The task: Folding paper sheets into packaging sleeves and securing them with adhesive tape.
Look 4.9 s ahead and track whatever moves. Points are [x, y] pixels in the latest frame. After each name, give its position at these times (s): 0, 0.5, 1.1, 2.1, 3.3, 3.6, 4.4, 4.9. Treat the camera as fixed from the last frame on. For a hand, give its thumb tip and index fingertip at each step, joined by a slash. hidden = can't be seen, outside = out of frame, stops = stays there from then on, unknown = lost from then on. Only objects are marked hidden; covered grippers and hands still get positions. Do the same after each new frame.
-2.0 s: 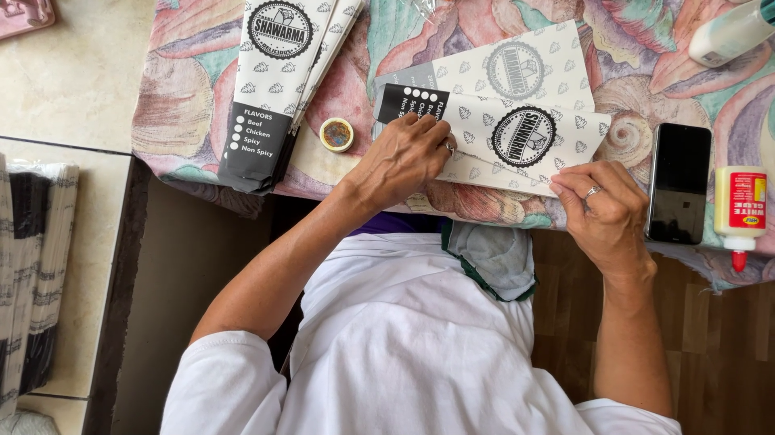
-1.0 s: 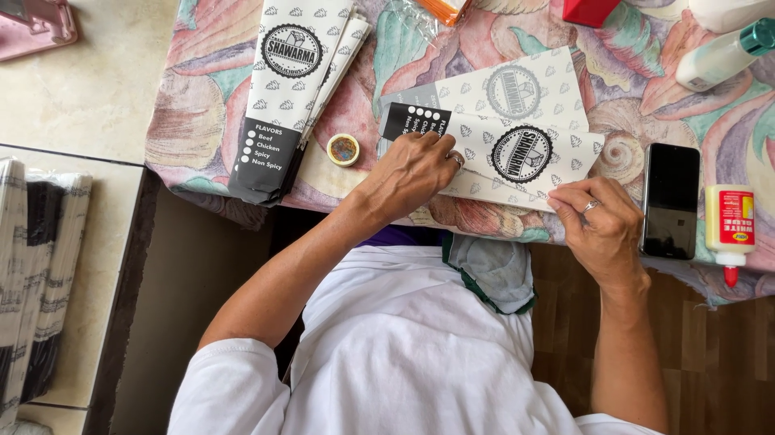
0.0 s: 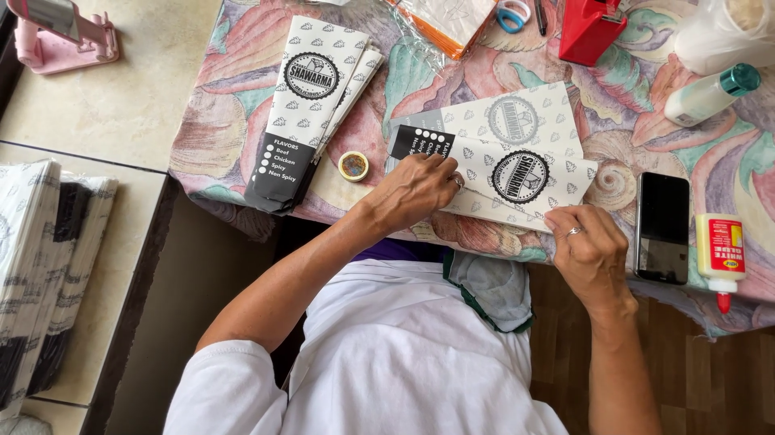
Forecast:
small yellow tape roll: [354, 166] [354, 166] [354, 166] [354, 166] [458, 152] [443, 141] [551, 159] [411, 135]
left hand: [437, 178]/[437, 190] [441, 173]/[446, 185] [443, 177]/[438, 187] [483, 250]/[488, 192] [468, 248]/[482, 191] [471, 247]/[483, 194] [476, 251]/[486, 191] [471, 249]/[484, 197]
right hand: [554, 215]/[551, 215] [551, 215]/[552, 216] [551, 216]/[553, 215] [520, 237]/[527, 215] [445, 161]/[442, 149] [429, 153]/[427, 138] [538, 163]/[540, 155] [394, 143]/[401, 136]

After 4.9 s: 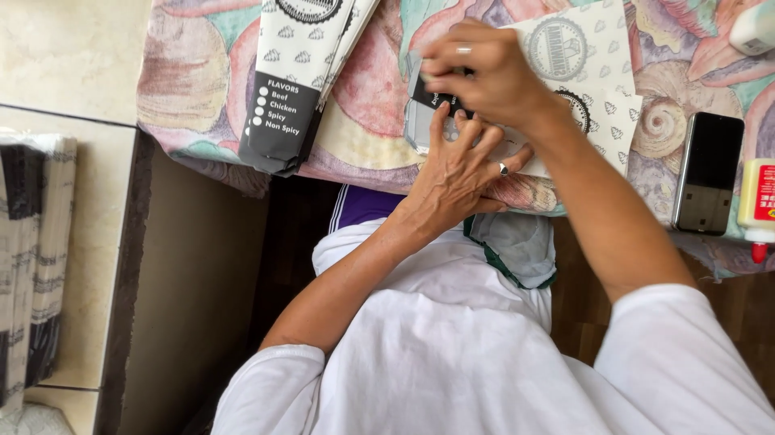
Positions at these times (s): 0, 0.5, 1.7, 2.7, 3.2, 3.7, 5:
folded shawarma paper sleeve: [527, 111] [534, 114] [529, 117] [539, 119] [547, 117] [545, 117] [322, 49]
small yellow tape roll: [436, 69] [643, 106] [488, 76] [567, 90] [613, 180] [663, 166] [678, 159]
left hand: [504, 206]/[528, 147] [506, 210]/[538, 143] [503, 210]/[535, 148] [509, 215]/[540, 147] [487, 146]/[540, 142] [496, 131]/[543, 137] [356, 101]/[288, 18]
right hand: [419, 81]/[429, 71] [633, 109]/[648, 95] [482, 87]/[483, 74] [557, 95]/[559, 82] [603, 183]/[615, 175] [652, 179]/[661, 159] [565, 184]/[583, 169]

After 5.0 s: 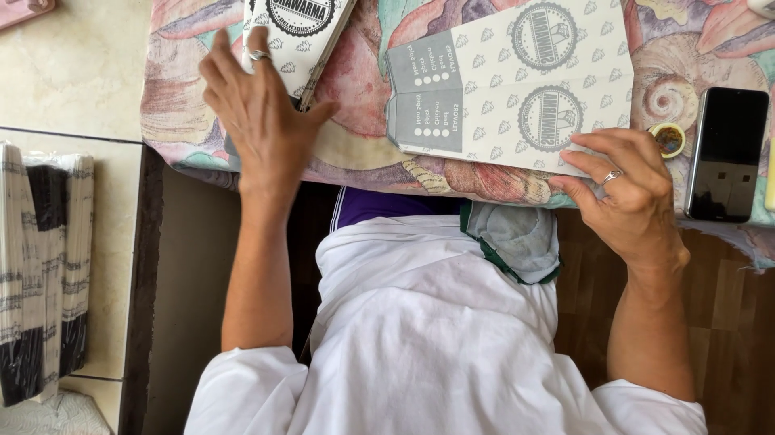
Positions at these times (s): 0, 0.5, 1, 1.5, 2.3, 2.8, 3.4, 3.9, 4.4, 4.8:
printed shawarma paper sheet: [515, 82] [515, 82] [515, 82] [546, 74] [529, 78] [547, 75] [533, 76] [539, 76] stops
left hand: [336, 101]/[256, 27] [431, 164]/[392, 84] [432, 161]/[404, 82] [432, 159]/[411, 110] [430, 160]/[408, 114] [436, 159]/[412, 114] [432, 159]/[409, 113] [432, 152]/[409, 112] [433, 144]/[408, 111] [433, 144]/[408, 112]
right hand: [549, 171]/[565, 154] [586, 194]/[637, 144] [583, 183]/[625, 147] [551, 166]/[563, 150] [585, 180]/[622, 154] [536, 161]/[545, 142] [521, 161]/[531, 144] [522, 160]/[531, 145] [518, 164]/[532, 144] [525, 148]/[531, 142]

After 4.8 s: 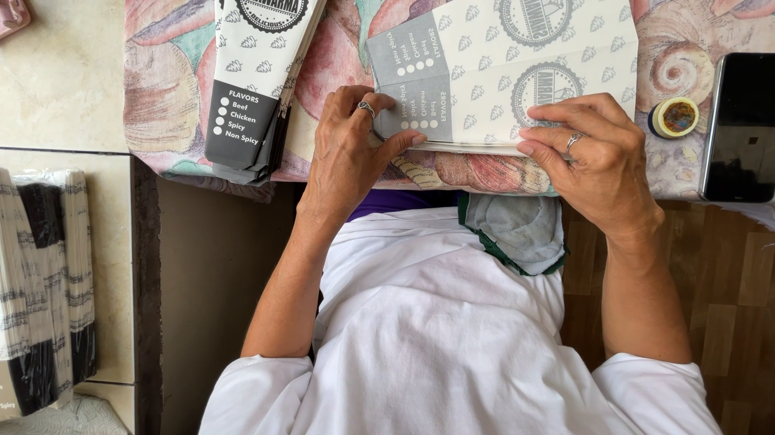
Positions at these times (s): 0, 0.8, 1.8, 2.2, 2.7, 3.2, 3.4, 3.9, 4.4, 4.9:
left hand: [420, 137]/[391, 104] [422, 129]/[388, 107] [430, 154]/[392, 107] [430, 135]/[429, 127] [427, 130]/[422, 135] [401, 145]/[401, 135] [399, 143]/[395, 137] [396, 132]/[395, 132] [396, 143]/[388, 134] [397, 124]/[386, 131]
right hand: [518, 135]/[523, 129] [502, 147]/[528, 132] [517, 127]/[535, 133] [518, 124]/[535, 129] [462, 143]/[476, 134] [455, 139]/[465, 142] [454, 137]/[464, 141] stops

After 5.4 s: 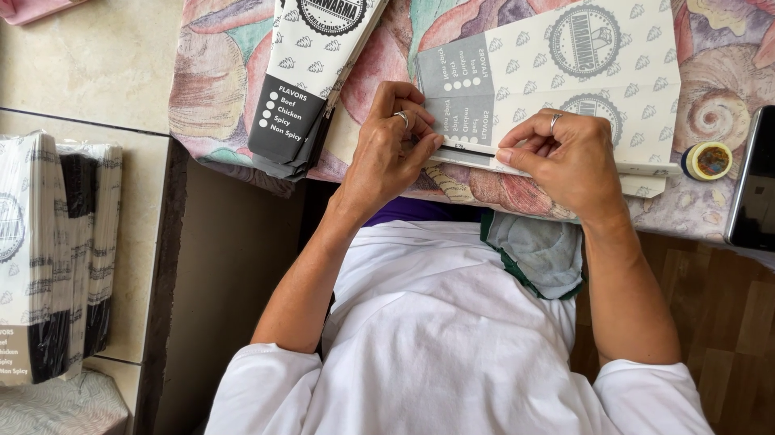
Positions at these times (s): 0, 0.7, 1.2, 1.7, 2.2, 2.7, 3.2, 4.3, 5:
left hand: [441, 135]/[429, 143] [440, 134]/[426, 141] [434, 131]/[428, 136] [458, 158]/[460, 166] [480, 193]/[499, 153] [499, 206]/[508, 153] [498, 214]/[510, 151] [486, 217]/[543, 153] [489, 216]/[552, 155]
right hand: [502, 154]/[503, 145] [501, 151]/[502, 145] [502, 149]/[502, 145] [502, 153]/[501, 144] [532, 156]/[549, 155] [528, 153]/[545, 150] [562, 159]/[581, 161] [589, 165]/[603, 166] [586, 163]/[600, 160]

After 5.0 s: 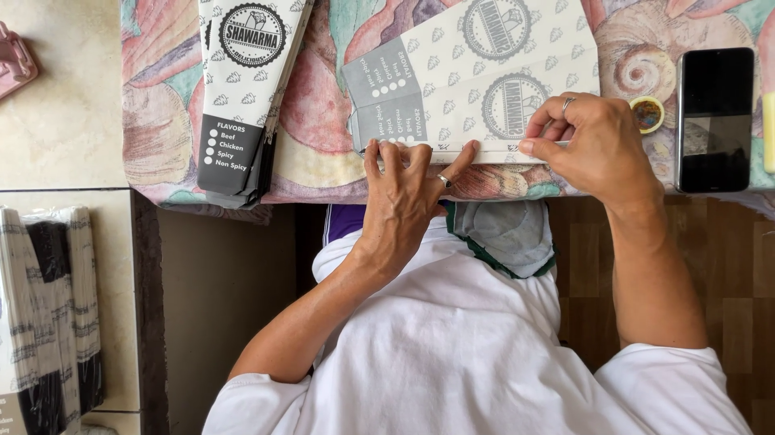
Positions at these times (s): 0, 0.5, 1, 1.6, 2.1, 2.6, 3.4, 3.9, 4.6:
small yellow tape roll: [647, 115] [647, 115] [645, 115] [642, 116] [591, 146] [572, 146] [545, 146] [585, 145] [523, 151]
left hand: [444, 210]/[479, 143] [443, 208]/[479, 143] [437, 191]/[477, 145] [441, 197]/[478, 144] [415, 171]/[478, 143] [444, 193]/[475, 142] [440, 201]/[474, 141] [408, 178]/[474, 140] [416, 183]/[473, 144]
right hand: [521, 144]/[532, 139] [548, 143]/[564, 138] [581, 141]/[593, 126] [616, 125]/[649, 105] [577, 155]/[589, 133] [556, 159]/[566, 138] [528, 158]/[538, 147] [573, 151]/[580, 143] [512, 165]/[515, 151]

